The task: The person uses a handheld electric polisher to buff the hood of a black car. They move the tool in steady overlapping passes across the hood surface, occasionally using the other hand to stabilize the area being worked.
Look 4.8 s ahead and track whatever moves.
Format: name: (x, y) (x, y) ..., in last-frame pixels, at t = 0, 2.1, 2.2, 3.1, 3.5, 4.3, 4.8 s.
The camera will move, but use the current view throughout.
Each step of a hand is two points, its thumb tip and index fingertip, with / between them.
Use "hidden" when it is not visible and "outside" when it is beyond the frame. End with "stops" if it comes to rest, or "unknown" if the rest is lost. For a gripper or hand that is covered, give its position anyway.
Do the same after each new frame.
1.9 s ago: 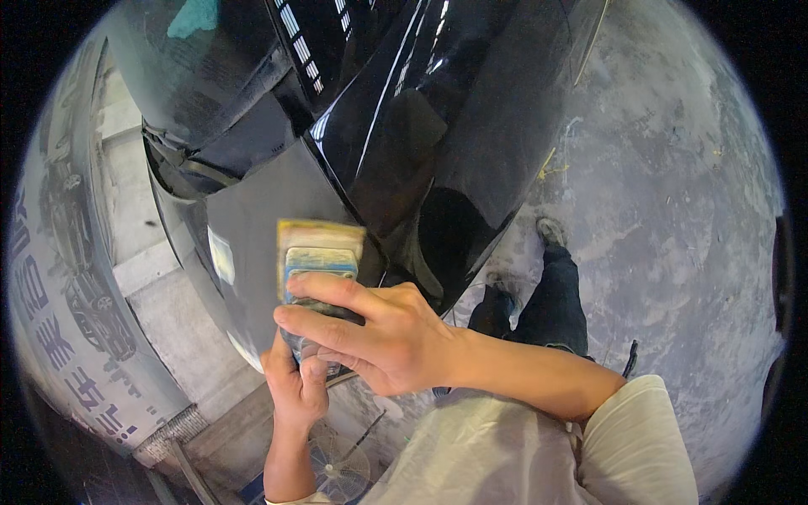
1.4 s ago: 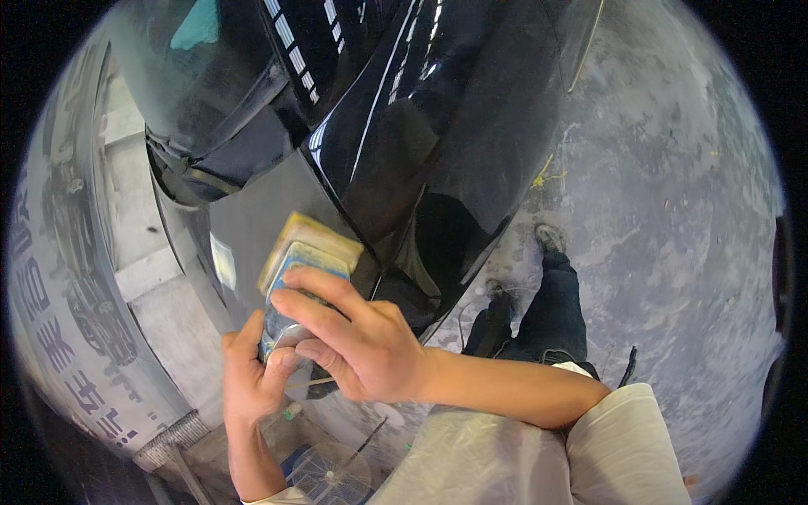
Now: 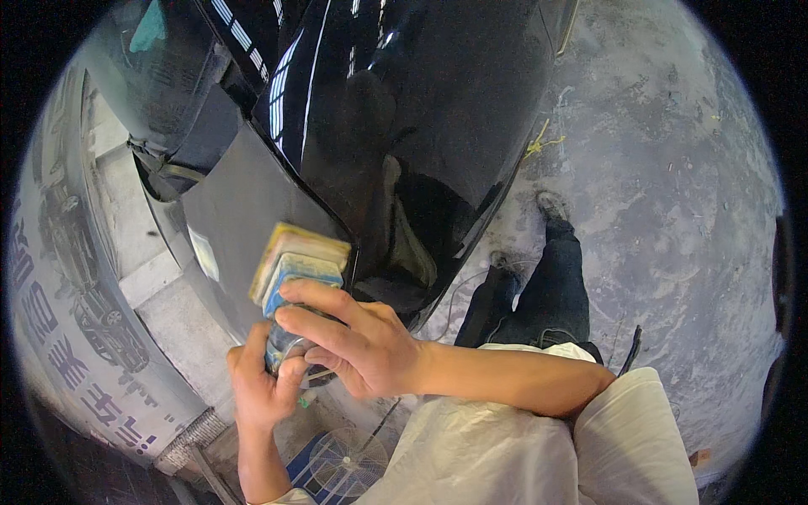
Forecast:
blue handheld sander with yellow rectangular pad: (300, 284) (317, 294) (319, 296) (308, 325) (291, 346) (302, 308) (308, 256)
left hand: (304, 356)/(278, 336) (332, 357)/(310, 345) (333, 358)/(312, 345) (328, 358)/(314, 339) (303, 362)/(309, 348) (338, 352)/(329, 341) (281, 327)/(258, 327)
right hand: (311, 359)/(288, 319) (341, 360)/(302, 336) (340, 360)/(302, 337) (324, 361)/(297, 342) (293, 363)/(279, 341) (323, 320)/(294, 299) (320, 263)/(263, 239)

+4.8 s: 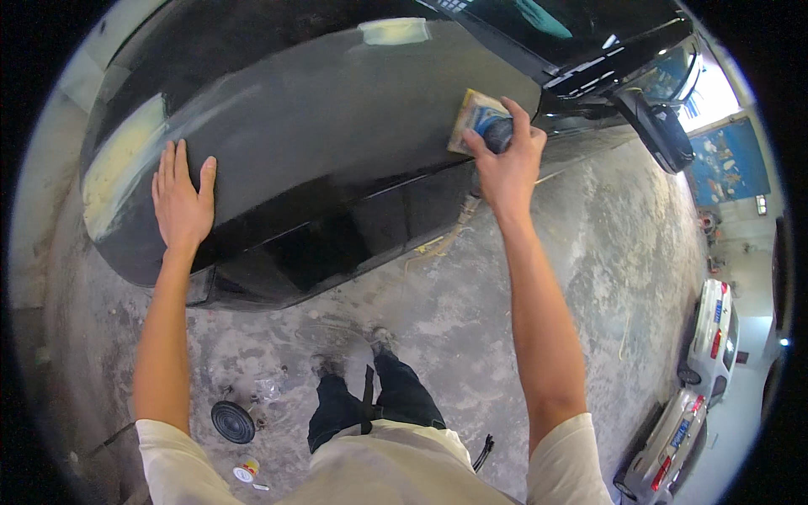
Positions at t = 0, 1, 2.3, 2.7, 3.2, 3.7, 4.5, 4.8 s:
blue handheld sander with yellow rectangular pad: (486, 128) (418, 153) (316, 175) (381, 150) (276, 193) (316, 177) (435, 142) (438, 140)
left hand: (209, 162)/(176, 141) (207, 170)/(182, 133) (200, 190)/(173, 154) (200, 189)/(177, 155) (192, 190)/(171, 157) (185, 200)/(158, 169) stops
right hand: (461, 136)/(498, 100) (418, 164)/(441, 123) (311, 191)/(324, 147) (358, 158)/(387, 114) (276, 209)/(275, 170) (315, 193)/(325, 149) (417, 148)/(452, 112) (423, 152)/(454, 116)

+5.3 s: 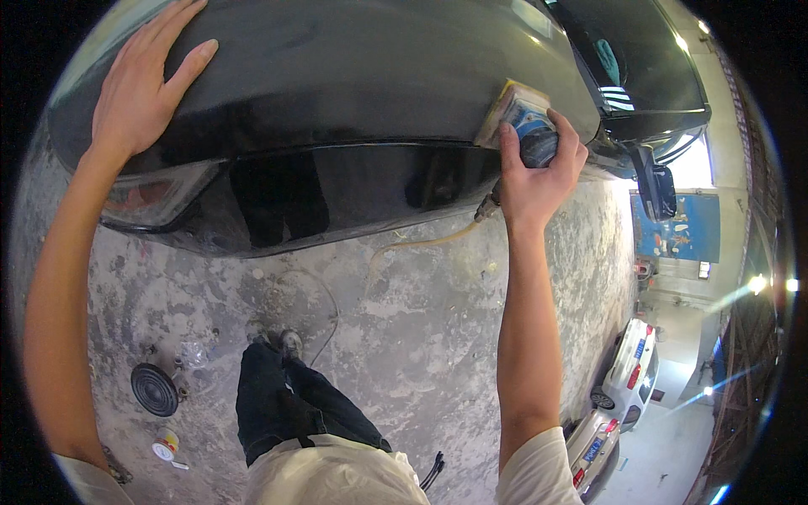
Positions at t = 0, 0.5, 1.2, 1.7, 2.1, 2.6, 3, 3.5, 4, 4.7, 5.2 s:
blue handheld sander with yellow rectangular pad: (521, 124) (488, 116) (410, 97) (251, 108) (426, 106) (387, 106) (388, 114) (393, 116) (200, 119) (242, 131) (343, 110)
right hand: (503, 128)/(550, 112) (467, 125)/(520, 99) (386, 114)/(444, 70) (241, 134)/(256, 68) (405, 118)/(461, 79) (367, 127)/(424, 82) (379, 131)/(434, 90) (369, 132)/(426, 91) (199, 142)/(202, 76) (241, 157)/(259, 104) (323, 126)/(376, 78)

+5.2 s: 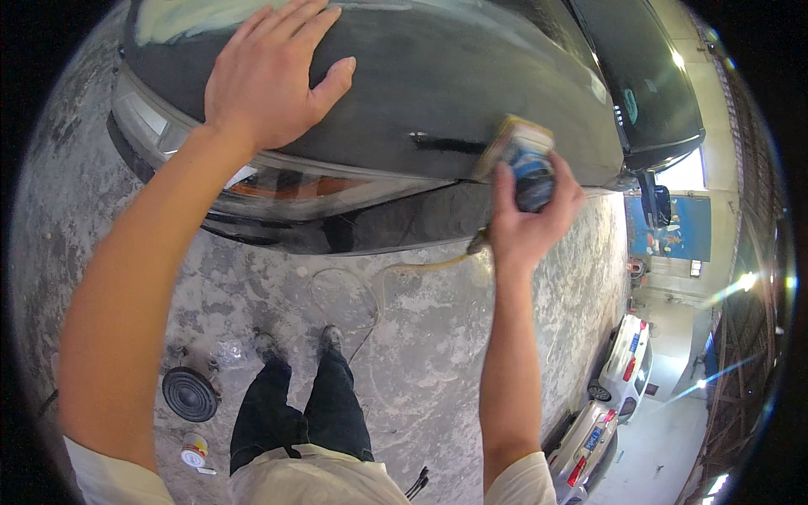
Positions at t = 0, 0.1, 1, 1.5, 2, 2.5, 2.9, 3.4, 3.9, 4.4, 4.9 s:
blue handheld sander with yellow rectangular pad: (521, 162) (541, 160) (411, 110) (506, 113) (534, 53) (524, 20) (574, 78) (557, 26) (586, 71) (574, 48) (579, 54)
left hand: (339, 65)/(325, 11) (337, 64)/(327, 13) (313, 66)/(319, 24) (310, 77)/(314, 30) (318, 11)/outside (336, 0)/outside outside outside unknown
right hand: (502, 167)/(549, 150) (520, 159)/(566, 143) (398, 141)/(433, 94) (497, 118)/(529, 101) (528, 53)/(548, 43) (519, 1)/(534, 5) (568, 63)/(580, 62) (550, 15)/(559, 14) (582, 65)/(587, 58) (572, 43)/(575, 37) (577, 49)/(580, 42)

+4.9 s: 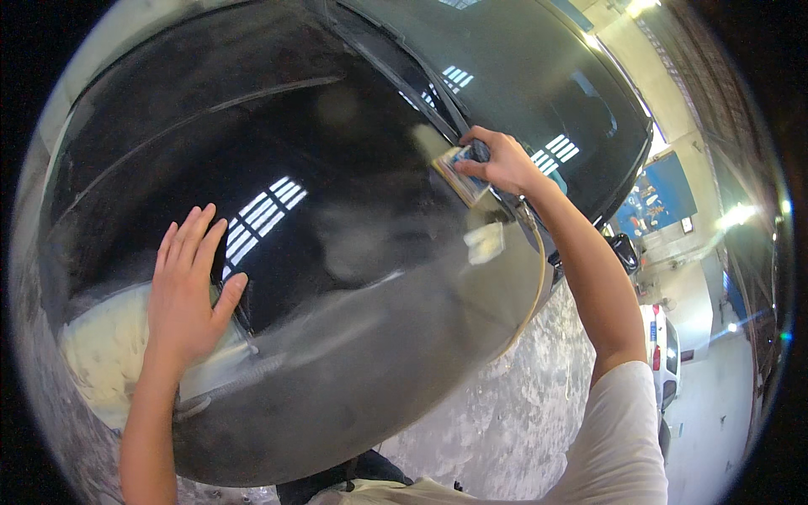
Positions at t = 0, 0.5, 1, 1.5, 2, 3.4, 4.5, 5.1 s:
blue handheld sander with yellow rectangular pad: (465, 169) (389, 87) (384, 79) (447, 147) (467, 168) (456, 131) (416, 93) (486, 177)
left hand: (232, 276)/(216, 223) (243, 289)/(220, 232) (249, 292)/(225, 234) (244, 283)/(224, 226) (246, 284)/(226, 227) (248, 292)/(227, 232) (242, 294)/(219, 234) (225, 278)/(212, 222)
right hand: (457, 169)/(464, 144) (374, 83)/(387, 66) (368, 75)/(381, 54) (438, 144)/(448, 124) (461, 167)/(469, 145) (443, 128)/(455, 103) (404, 89)/(415, 63) (479, 176)/(491, 152)

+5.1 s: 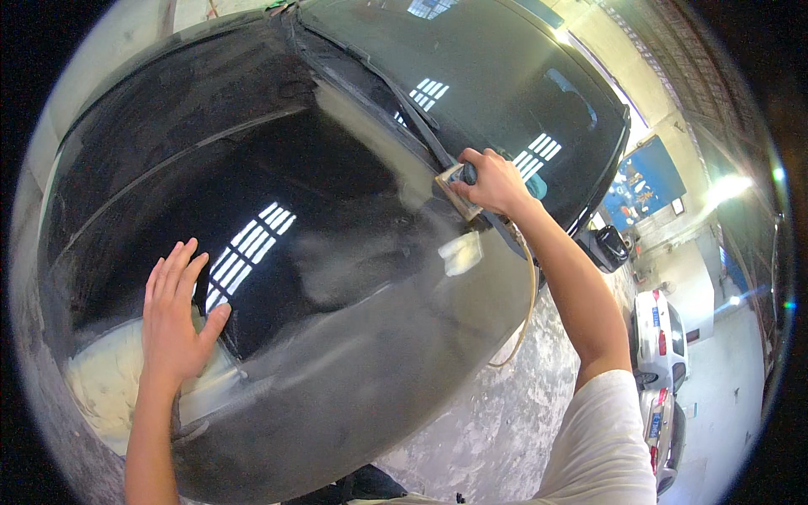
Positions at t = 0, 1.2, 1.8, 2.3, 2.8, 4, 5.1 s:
blue handheld sander with yellow rectangular pad: (461, 187) (489, 237) (492, 233) (444, 187) (415, 165) (497, 236) (432, 173)
right hand: (453, 187)/(464, 161) (483, 237)/(492, 212) (488, 236)/(489, 210) (437, 191)/(441, 164) (406, 167)/(413, 141) (493, 237)/(495, 211) (426, 175)/(427, 145)

